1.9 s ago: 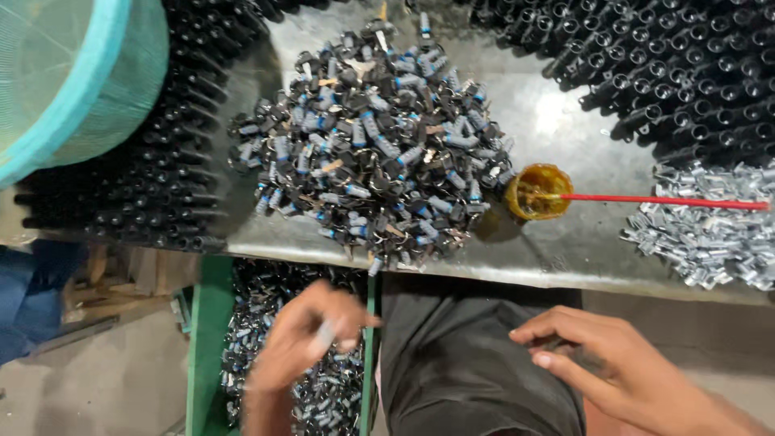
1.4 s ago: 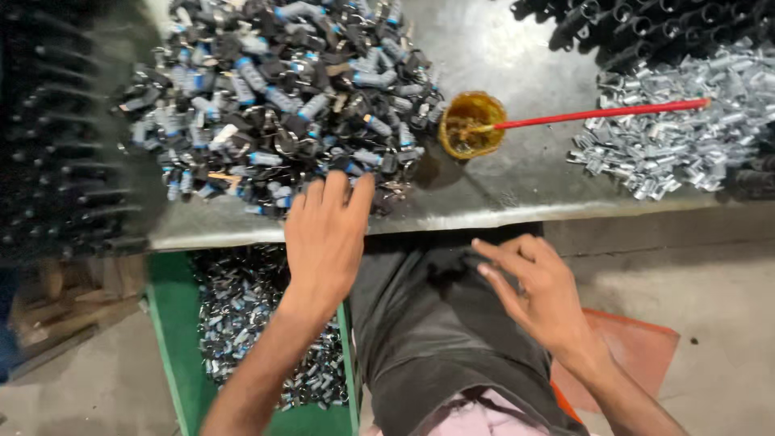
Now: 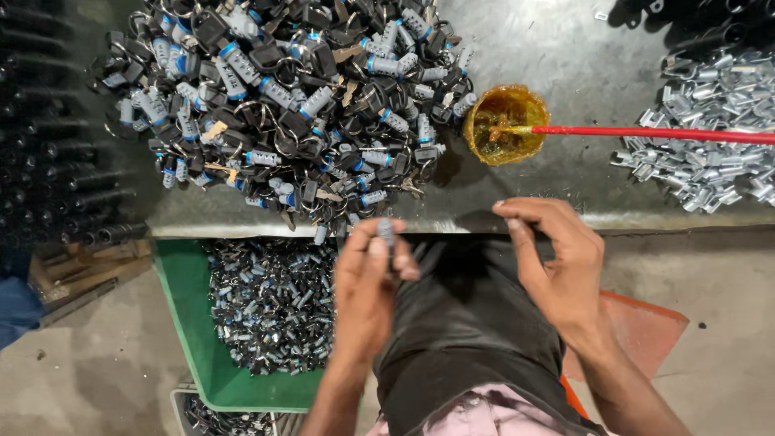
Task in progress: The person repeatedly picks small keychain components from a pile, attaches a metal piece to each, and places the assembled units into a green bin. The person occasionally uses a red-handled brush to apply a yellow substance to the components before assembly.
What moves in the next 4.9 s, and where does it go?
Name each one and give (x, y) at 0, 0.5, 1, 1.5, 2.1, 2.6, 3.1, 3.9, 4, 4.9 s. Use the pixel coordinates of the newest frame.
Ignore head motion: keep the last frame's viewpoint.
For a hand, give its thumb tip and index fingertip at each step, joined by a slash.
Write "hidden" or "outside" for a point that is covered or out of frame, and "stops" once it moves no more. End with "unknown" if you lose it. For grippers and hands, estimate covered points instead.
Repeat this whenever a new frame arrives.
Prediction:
red-handled brush: (642, 133) (642, 133) (642, 133) (642, 133) (684, 171) (636, 166) stops
gray lock cylinder with keys: (386, 234) (374, 233) (422, 255) (439, 265) (454, 181) (391, 311) hidden hidden hidden hidden
gray lock cylinder with keys: hidden hidden hidden hidden hidden hidden hidden (365, 244) (392, 249) (456, 259)
left hand: (388, 239)/(403, 223) (375, 237)/(374, 223) (416, 263)/(424, 249) (428, 275)/(440, 264) (438, 192)/(451, 182) (381, 306)/(404, 297) (362, 198)/(368, 178) (360, 235)/(388, 231) (388, 246)/(411, 246) (441, 260)/(466, 249)
right hand: (506, 227)/(501, 210) (410, 240)/(401, 197) (446, 264)/(450, 257) (449, 278)/(463, 261) (640, 163)/(637, 163) (556, 207)/(558, 178) (513, 229)/(514, 207) (488, 249)/(503, 207) (491, 246)/(498, 205) (469, 276)/(474, 266)

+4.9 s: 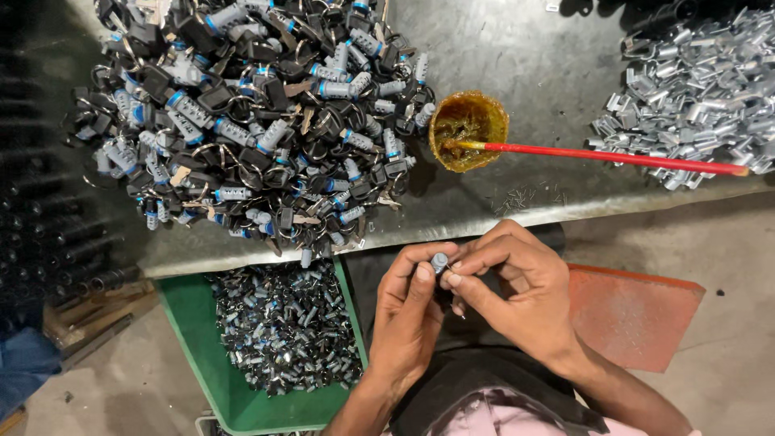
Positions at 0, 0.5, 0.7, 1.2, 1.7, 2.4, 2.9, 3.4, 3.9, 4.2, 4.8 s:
red-handled brush: (599, 156) (599, 156) (599, 156) (636, 182) (599, 151) (599, 151) (599, 151) (599, 151) (588, 156) (631, 177) (603, 140)
gray lock cylinder with keys: (440, 264) (445, 268) (450, 268) (430, 187) hidden hidden hidden hidden hidden hidden hidden
gray lock cylinder with keys: hidden hidden hidden hidden hidden hidden (439, 246) (442, 256) (420, 213) (427, 190) hidden
left hand: (424, 267)/(449, 253) (427, 268)/(455, 254) (432, 277)/(456, 258) (408, 193)/(425, 185) (308, 354)/(305, 339) (390, 159)/(372, 149) (434, 258)/(440, 237) (435, 269)/(445, 251) (407, 222)/(415, 209) (408, 200)/(424, 192) (325, 304)/(320, 280)
right hand: (455, 279)/(458, 269) (459, 280)/(465, 267) (491, 274)/(508, 203) (636, 169)/(623, 172) (514, 228)/(502, 200) (476, 240)/(468, 208) (459, 262)/(464, 254) (464, 271)/(465, 260) (575, 162)/(582, 150) (636, 165)/(632, 160) (512, 252)/(499, 226)

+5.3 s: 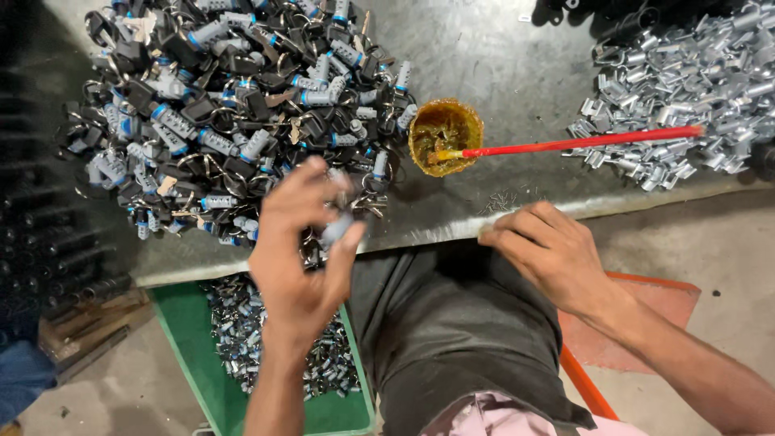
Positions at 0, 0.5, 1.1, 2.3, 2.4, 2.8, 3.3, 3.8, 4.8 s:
red-handled brush: (572, 143) (572, 143) (572, 143) (572, 143) (572, 143) (590, 155) (568, 137) stops
gray lock cylinder with keys: (337, 229) (412, 265) (430, 240) (454, 270) (459, 280) (410, 199) (361, 338) hidden hidden
gray lock cylinder with keys: (380, 165) (380, 165) (380, 165) (380, 165) (380, 165) (380, 165) (380, 165) (381, 162) (418, 256)
left hand: (362, 231)/(337, 219) (446, 267)/(449, 269) (440, 246)/(442, 228) (446, 276)/(460, 259) (448, 280)/(466, 268) (394, 208)/(406, 200) (356, 338)/(369, 297) (397, 173)/(374, 173) (416, 270)/(429, 250)
right hand: (500, 250)/(487, 237) (460, 276)/(467, 267) (470, 255)/(474, 249) (464, 284)/(482, 262) (474, 284)/(496, 234) (572, 158)/(573, 150) (502, 224)/(497, 198) (436, 249)/(428, 225) (440, 268)/(444, 259)

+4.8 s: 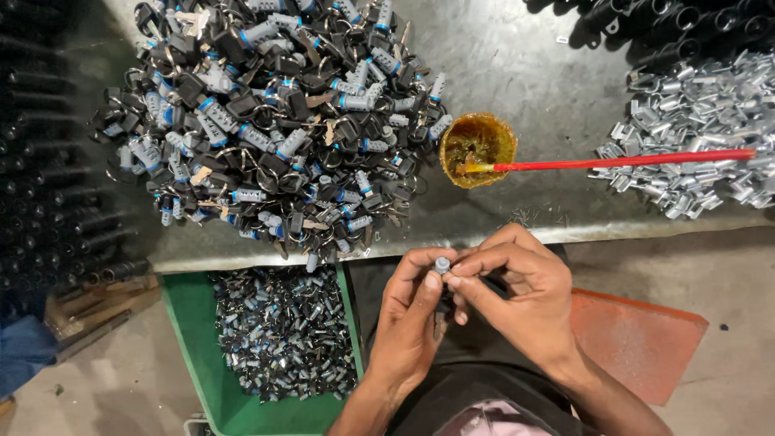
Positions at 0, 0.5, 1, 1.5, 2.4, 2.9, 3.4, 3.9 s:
gray lock cylinder with keys: (442, 266) (446, 269) (455, 279) (458, 281) (457, 268) (456, 269) (462, 278) (442, 205)
left hand: (434, 279)/(448, 261) (438, 277)/(452, 257) (447, 282)/(467, 266) (451, 285)/(472, 270) (451, 279)/(463, 261) (445, 280)/(456, 261) (450, 283)/(466, 270) (426, 212)/(437, 204)
right hand: (457, 280)/(462, 271) (460, 280)/(468, 271) (475, 288)/(479, 283) (475, 292)/(483, 283) (485, 277)/(492, 268) (467, 284)/(474, 276) (476, 294)/(488, 278) (595, 177)/(598, 167)

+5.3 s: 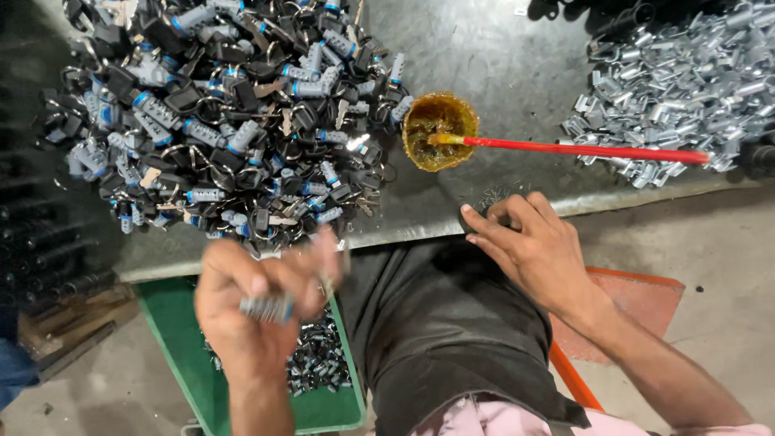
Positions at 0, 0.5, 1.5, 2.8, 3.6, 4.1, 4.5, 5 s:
gray lock cylinder with keys: hidden hidden (416, 258) (385, 258) hidden hidden hidden hidden
left hand: (242, 312)/(267, 290) (325, 259)/(328, 230) (411, 269)/(420, 247) (371, 274)/(393, 248) (363, 245)/(345, 234) (335, 172)/(335, 165) (352, 167)/(337, 166) (316, 283)/(357, 297)
right hand: (476, 245)/(466, 215) (479, 245)/(473, 235) (433, 267)/(439, 255) (558, 164)/(558, 158) (465, 240)/(464, 213) (476, 253)/(485, 252) (468, 262)/(478, 268) (453, 268)/(460, 264)

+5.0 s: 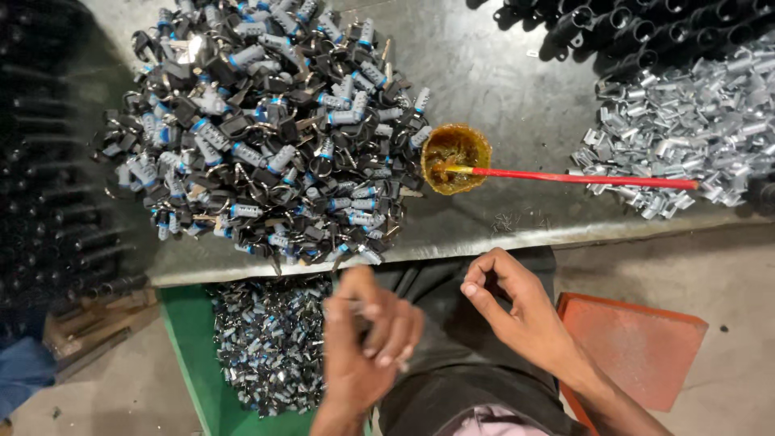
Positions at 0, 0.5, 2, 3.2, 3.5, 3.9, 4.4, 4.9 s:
gray lock cylinder with keys: (367, 317) (410, 283) (447, 303) hidden hidden hidden hidden hidden
gray lock cylinder with keys: hidden hidden hidden hidden hidden (351, 215) (420, 281) (430, 284)
left hand: (339, 295)/(375, 311) (401, 285)/(423, 264) (433, 308)/(454, 286) (320, 312)/(308, 304) (376, 255)/(369, 239) (349, 218)/(337, 211) (418, 289)/(427, 274) (421, 293)/(435, 275)
right hand: (466, 289)/(473, 285) (455, 298)/(459, 289) (466, 304)/(483, 251) (507, 272)/(496, 244) (510, 261)/(502, 250) (494, 280)/(497, 269) (443, 293)/(446, 284) (448, 294)/(450, 285)

